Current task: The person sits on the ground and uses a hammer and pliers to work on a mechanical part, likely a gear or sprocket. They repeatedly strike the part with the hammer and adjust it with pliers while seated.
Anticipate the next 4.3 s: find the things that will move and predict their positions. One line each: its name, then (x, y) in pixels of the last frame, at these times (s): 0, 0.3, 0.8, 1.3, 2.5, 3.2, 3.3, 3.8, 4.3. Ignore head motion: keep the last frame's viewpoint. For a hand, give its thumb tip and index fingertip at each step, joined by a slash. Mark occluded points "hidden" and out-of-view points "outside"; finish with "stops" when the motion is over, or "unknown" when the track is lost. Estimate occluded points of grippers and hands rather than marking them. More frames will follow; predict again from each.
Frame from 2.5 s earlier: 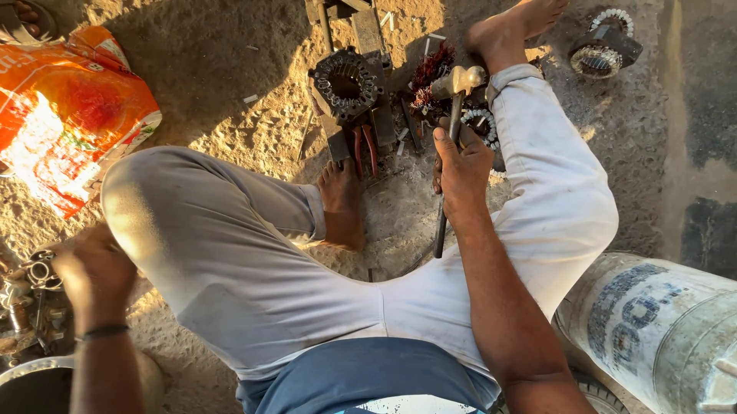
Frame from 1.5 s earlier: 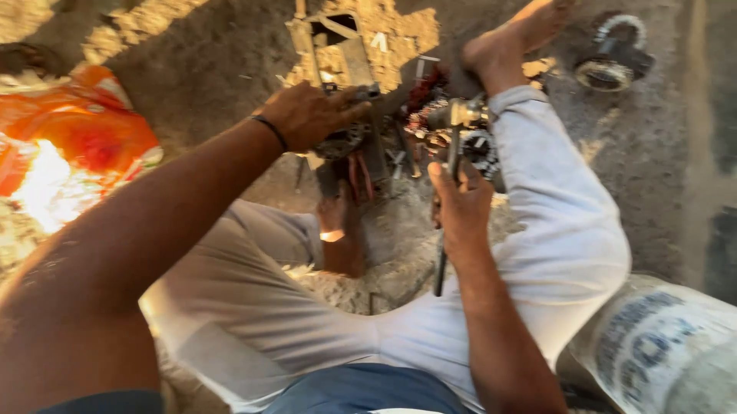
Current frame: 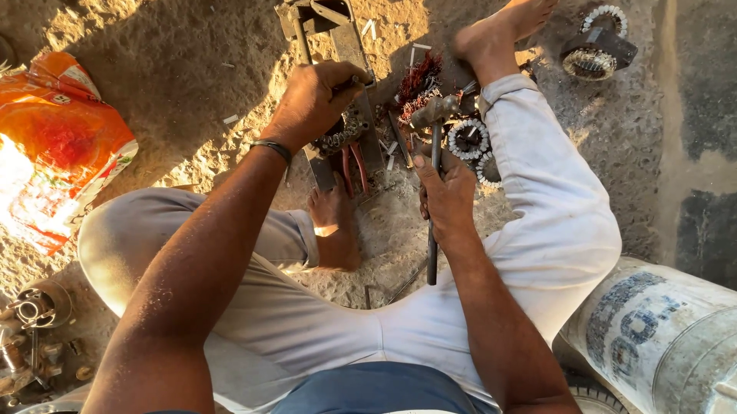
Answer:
ball-peen hammer: (436, 149) (433, 150) (434, 144) (407, 124) (417, 124) (389, 120) (403, 118) (420, 127) (421, 126)
metal punch: (359, 85) (343, 76) (352, 81) (351, 91) (355, 81) (353, 98) (353, 96) (346, 91) (344, 93)
left hand: (360, 88)/(367, 79) (352, 83)/(354, 73) (361, 88)/(362, 80) (360, 93)/(365, 79) (359, 83)/(359, 78) (366, 93)/(363, 93) (367, 93)/(363, 93) (358, 88)/(355, 88) (359, 98)/(360, 95)
right hand: (417, 159)/(416, 159) (414, 159)/(415, 162) (414, 157)/(419, 156) (402, 149)/(396, 132) (411, 140)/(405, 127) (384, 138)/(381, 135) (397, 140)/(391, 127) (415, 140)/(405, 138) (415, 140)/(408, 124)

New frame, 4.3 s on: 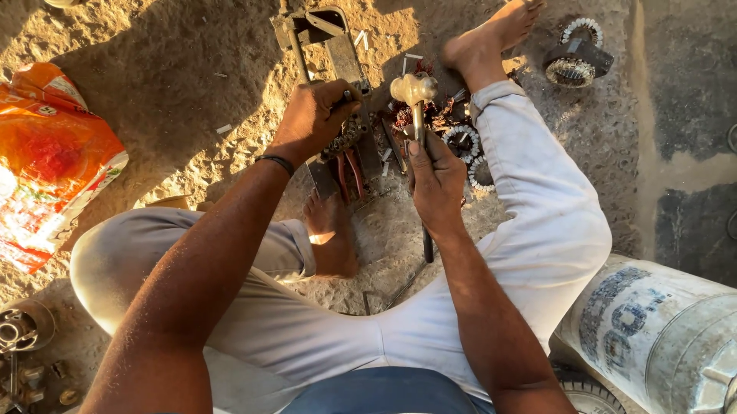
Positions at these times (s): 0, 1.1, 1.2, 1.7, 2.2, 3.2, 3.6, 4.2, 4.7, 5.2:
ball-peen hammer: (419, 131) (381, 137) (388, 140) (415, 139) (405, 130) (422, 132) (419, 133) (429, 114) (430, 128) (426, 131)
metal punch: (342, 100) hidden hidden (350, 96) (354, 99) (344, 80) (355, 93) (355, 97) (347, 100) (354, 99)
left hand: (357, 104)/(358, 101) (359, 111)/(362, 100) (358, 107)/(360, 99) (359, 101)/(353, 99) (363, 102)/(358, 98) (353, 89)/(355, 89) (358, 98)/(348, 100) (362, 100)/(355, 100) (359, 101)/(351, 102) (364, 106)/(356, 104)
right hand: (414, 144)/(406, 129) (382, 147)/(383, 142) (386, 152)/(385, 148) (412, 156)/(406, 135) (407, 145)/(402, 138) (417, 145)/(406, 140) (415, 146)/(405, 138) (409, 135)/(399, 125) (426, 140)/(414, 137) (422, 144)/(412, 131)

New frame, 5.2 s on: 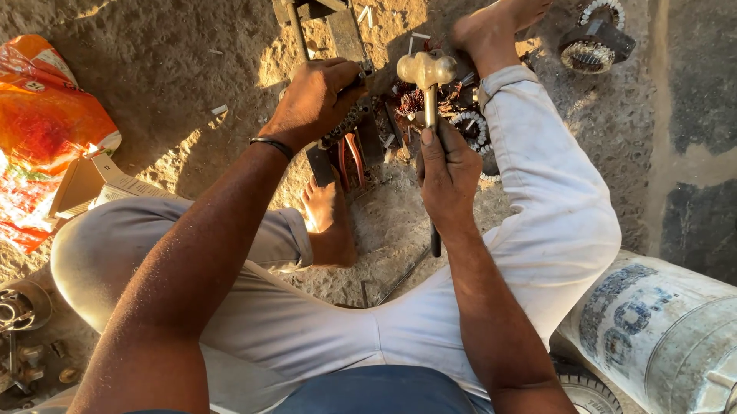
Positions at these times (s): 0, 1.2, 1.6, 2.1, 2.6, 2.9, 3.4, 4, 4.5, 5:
ball-peen hammer: (431, 117) (383, 128) (410, 136) (425, 120) (430, 123) (420, 129) (420, 124) (429, 129) (445, 141) (424, 123)
metal punch: (355, 80) (349, 98) (353, 99) (349, 67) (356, 97) (355, 92) (347, 91) (361, 107) (352, 98) (356, 102)
left hand: (365, 88)/(356, 86) (362, 104)/(369, 92) (365, 103)/(369, 91) (361, 75)/(355, 81) (368, 101)/(359, 96) (362, 100)/(354, 100) (358, 91)/(353, 95) (366, 111)/(363, 103) (361, 103)/(358, 97) (361, 108)/(358, 105)
right hand: (425, 132)/(416, 117) (385, 143)/(385, 131) (402, 155)/(407, 136) (419, 139)/(415, 134) (419, 146)/(413, 139) (417, 147)/(412, 141) (414, 143)/(408, 138) (424, 149)/(419, 133) (420, 162)/(414, 148) (417, 142)/(410, 129)

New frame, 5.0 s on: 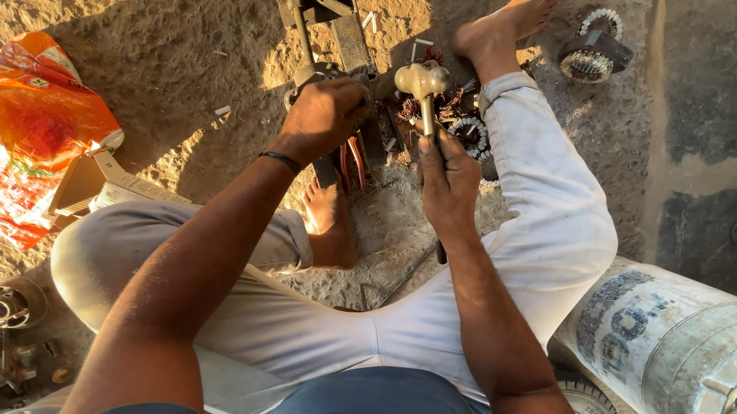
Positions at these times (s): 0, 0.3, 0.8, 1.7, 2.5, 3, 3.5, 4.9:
ball-peen hammer: (428, 124) (425, 128) (434, 126) (430, 127) (393, 137) (388, 132) (438, 120) (430, 132)
metal punch: (362, 103) (368, 108) (347, 73) (352, 97) (348, 110) (355, 104) (358, 92) (365, 100)
left hand: (366, 109)/(363, 106) (365, 104)/(359, 107) (368, 75)/(354, 80) (365, 101)/(362, 98) (361, 111)/(367, 103) (369, 106)/(372, 96) (372, 99)/(370, 99) (369, 110)/(364, 99)
right hand: (422, 143)/(414, 130) (420, 144)/(412, 132) (427, 143)/(418, 135) (422, 144)/(415, 130) (398, 162)/(400, 146) (393, 156)/(396, 147) (433, 137)/(424, 131) (422, 151)/(417, 138)

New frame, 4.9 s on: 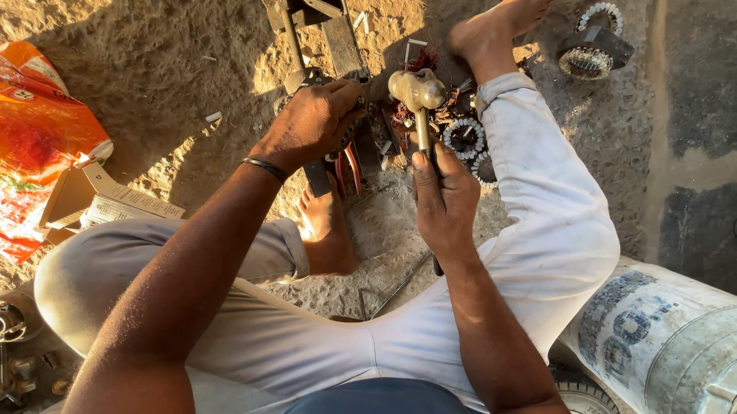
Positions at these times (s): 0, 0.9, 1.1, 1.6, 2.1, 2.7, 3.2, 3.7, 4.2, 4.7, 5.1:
ball-peen hammer: (424, 138) (412, 139) (422, 135) (429, 132) (420, 135) (379, 150) (393, 148) (450, 75) (439, 77) (447, 120) (449, 123)
metal punch: (357, 103) (355, 106) (353, 104) (339, 94) (331, 106) (341, 121) (343, 119) hidden hidden hidden (354, 81)
left hand: (362, 115)/(356, 103) (363, 115)/(356, 110) (361, 112)/(355, 111) (353, 100)/(352, 97) (349, 110)/(352, 103) (361, 121)/(364, 111) (365, 115)/(368, 110) (388, 92)/(391, 71) (385, 87)/(395, 53) (372, 108)/(375, 98) (359, 88)/(351, 89)
right hand: (416, 158)/(410, 144) (407, 156)/(400, 148) (415, 155)/(407, 138) (420, 149)/(412, 136) (410, 155)/(405, 138) (386, 168)/(389, 166) (401, 171)/(403, 166) (386, 92)/(389, 90) (415, 93)/(416, 92) (437, 139)/(430, 136) (436, 140)/(430, 130)

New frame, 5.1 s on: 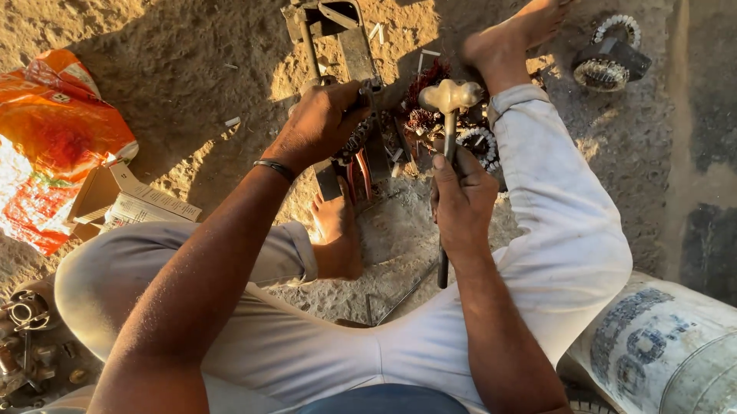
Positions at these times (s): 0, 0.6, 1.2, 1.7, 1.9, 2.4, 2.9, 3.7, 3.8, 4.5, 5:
ball-peen hammer: (449, 140) (449, 145) (421, 149) (430, 146) (428, 147) (429, 149) (433, 151) (436, 146) (432, 147) (407, 157) (438, 156)
metal punch: (358, 98) (374, 118) (370, 121) (348, 88) (365, 118) (368, 127) (368, 128) (357, 121) (358, 125) (366, 130) (365, 125)
left hand: (363, 105)/(356, 106) (377, 125)/(369, 121) (378, 124)/(375, 119) (360, 97)/(359, 100) (374, 123)/(367, 120) (374, 133)/(375, 121) (372, 135)/(372, 127) (369, 128)/(363, 127) stops
right hand: (436, 158)/(431, 148) (438, 168)/(434, 148) (422, 168)/(414, 154) (424, 164)/(415, 156) (421, 166)/(413, 158) (422, 171)/(418, 153) (426, 173)/(417, 158) (425, 166)/(421, 151) (422, 167)/(417, 152) (407, 178)/(399, 174) (429, 177)/(420, 166)

